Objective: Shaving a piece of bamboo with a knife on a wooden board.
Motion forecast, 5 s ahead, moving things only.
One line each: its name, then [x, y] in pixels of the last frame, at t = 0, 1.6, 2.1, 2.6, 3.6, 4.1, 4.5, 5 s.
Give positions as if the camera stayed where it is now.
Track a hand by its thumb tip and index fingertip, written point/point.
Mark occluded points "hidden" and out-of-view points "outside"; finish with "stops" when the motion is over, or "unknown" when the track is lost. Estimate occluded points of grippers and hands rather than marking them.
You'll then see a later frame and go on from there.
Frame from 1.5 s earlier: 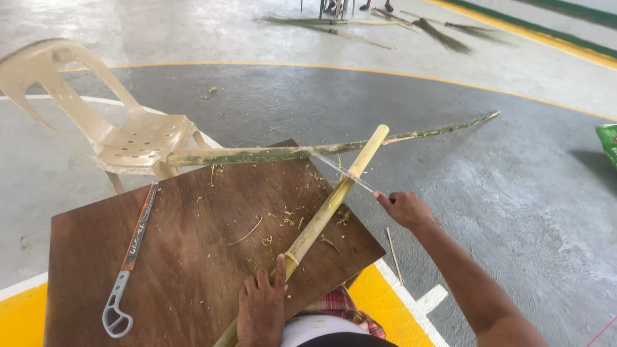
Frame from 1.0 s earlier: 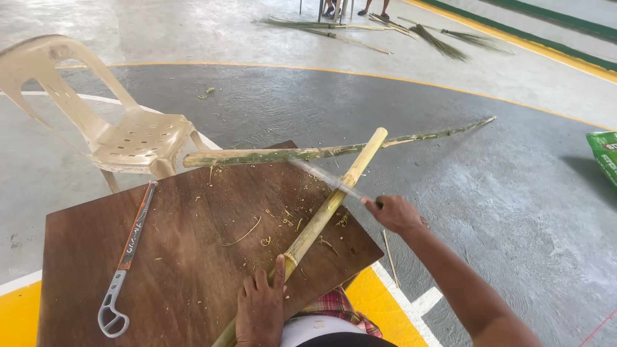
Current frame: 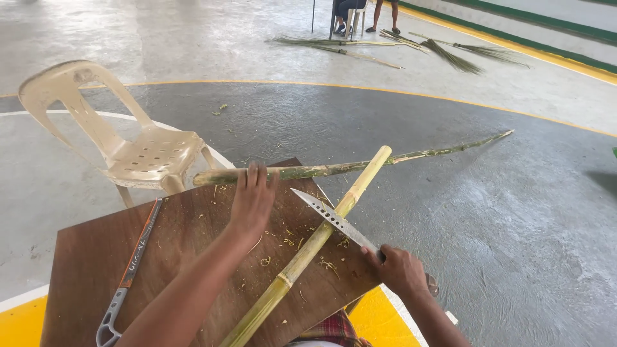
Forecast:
large knife with perforated blade: [355, 235] [353, 233] [352, 234] [361, 230] [393, 202] [365, 219] [349, 225] [349, 240]
short, partly shaved bamboo piece: [297, 266] [297, 266] [297, 266] [303, 260] [316, 251] [311, 252] [312, 255] [310, 261]
long green bamboo pole: [328, 170] hidden [248, 192] stops
right hand: [364, 250]/[383, 262] [363, 250]/[377, 262] [362, 252]/[376, 263] [373, 246]/[384, 257] [400, 221]/[413, 240] [382, 228]/[398, 248] [374, 230]/[390, 241] [365, 249]/[385, 253]

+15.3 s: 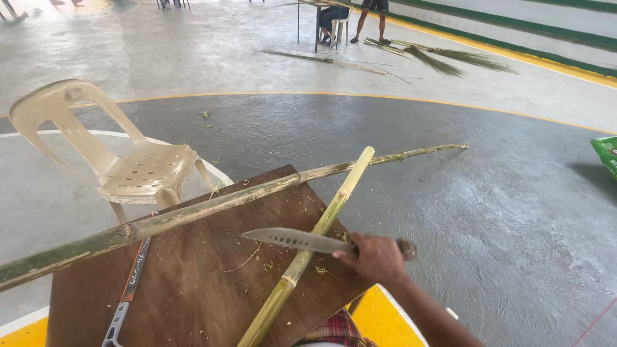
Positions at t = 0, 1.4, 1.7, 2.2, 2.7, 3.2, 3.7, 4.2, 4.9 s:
large knife with perforated blade: [326, 245] [317, 253] [321, 240] [337, 242] [352, 227] [337, 258] [358, 216] [355, 225] [357, 212]
right hand: [337, 255]/[358, 248] [321, 265]/[346, 260] [332, 247]/[355, 254] [351, 260]/[367, 260] [364, 239]/[382, 251] [356, 260]/[375, 265] [374, 237]/[389, 244] [370, 233]/[390, 244] [373, 219]/[392, 228]

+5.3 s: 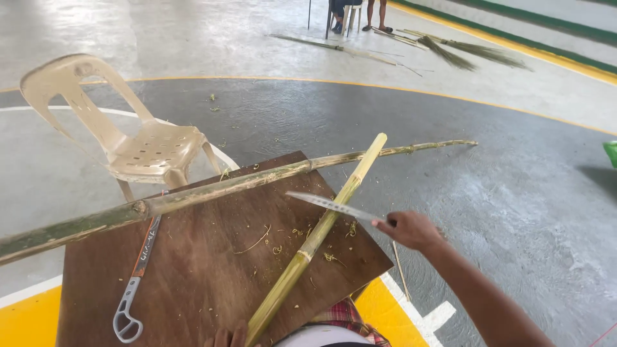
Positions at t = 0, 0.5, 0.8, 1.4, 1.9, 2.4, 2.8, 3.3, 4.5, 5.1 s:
large knife with perforated blade: [357, 213] [367, 185] [368, 185] [365, 188] [342, 229] [343, 229] [343, 218] [374, 191] [375, 193] [351, 223]
right hand: [377, 216]/[394, 223] [381, 198]/[395, 205] [383, 195]/[397, 207] [377, 200]/[390, 211] [356, 246]/[374, 250] [357, 242]/[374, 246] [356, 232]/[379, 242] [380, 206]/[395, 219] [386, 203]/[399, 216] [372, 235]/[390, 240]

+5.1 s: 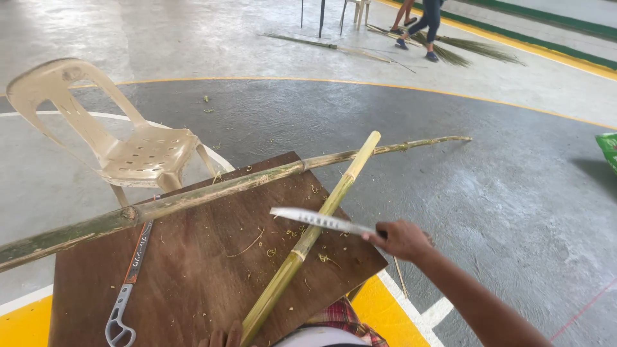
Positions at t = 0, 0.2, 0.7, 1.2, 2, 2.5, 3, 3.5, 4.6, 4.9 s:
large knife with perforated blade: [345, 227] [366, 193] [343, 235] [348, 219] [388, 185] [286, 272] stops
short, partly shaved bamboo piece: [300, 252] [298, 250] [301, 252] [300, 249] [290, 246] [279, 243] [275, 246] stops
long green bamboo pole: [242, 183] [242, 183] [242, 183] [242, 183] [242, 183] [242, 183] [242, 183] [232, 189] [231, 211] [231, 211]
left hand: [251, 338]/[235, 317] [251, 342]/[235, 319] [247, 342]/[234, 324] [251, 345]/[239, 321] [237, 339]/[226, 313] [210, 326]/[201, 303] [200, 311]/[188, 287] [193, 225]/[175, 190] [207, 234]/[180, 224] [223, 268]/[206, 243]
right hand: [366, 238]/[384, 243] [376, 205]/[392, 216] [364, 243]/[381, 239] [368, 229]/[383, 232] [403, 197]/[383, 205] [307, 290]/[313, 252] [305, 291]/[310, 258] [308, 291]/[310, 259] [306, 290]/[311, 262] [297, 291]/[308, 261]

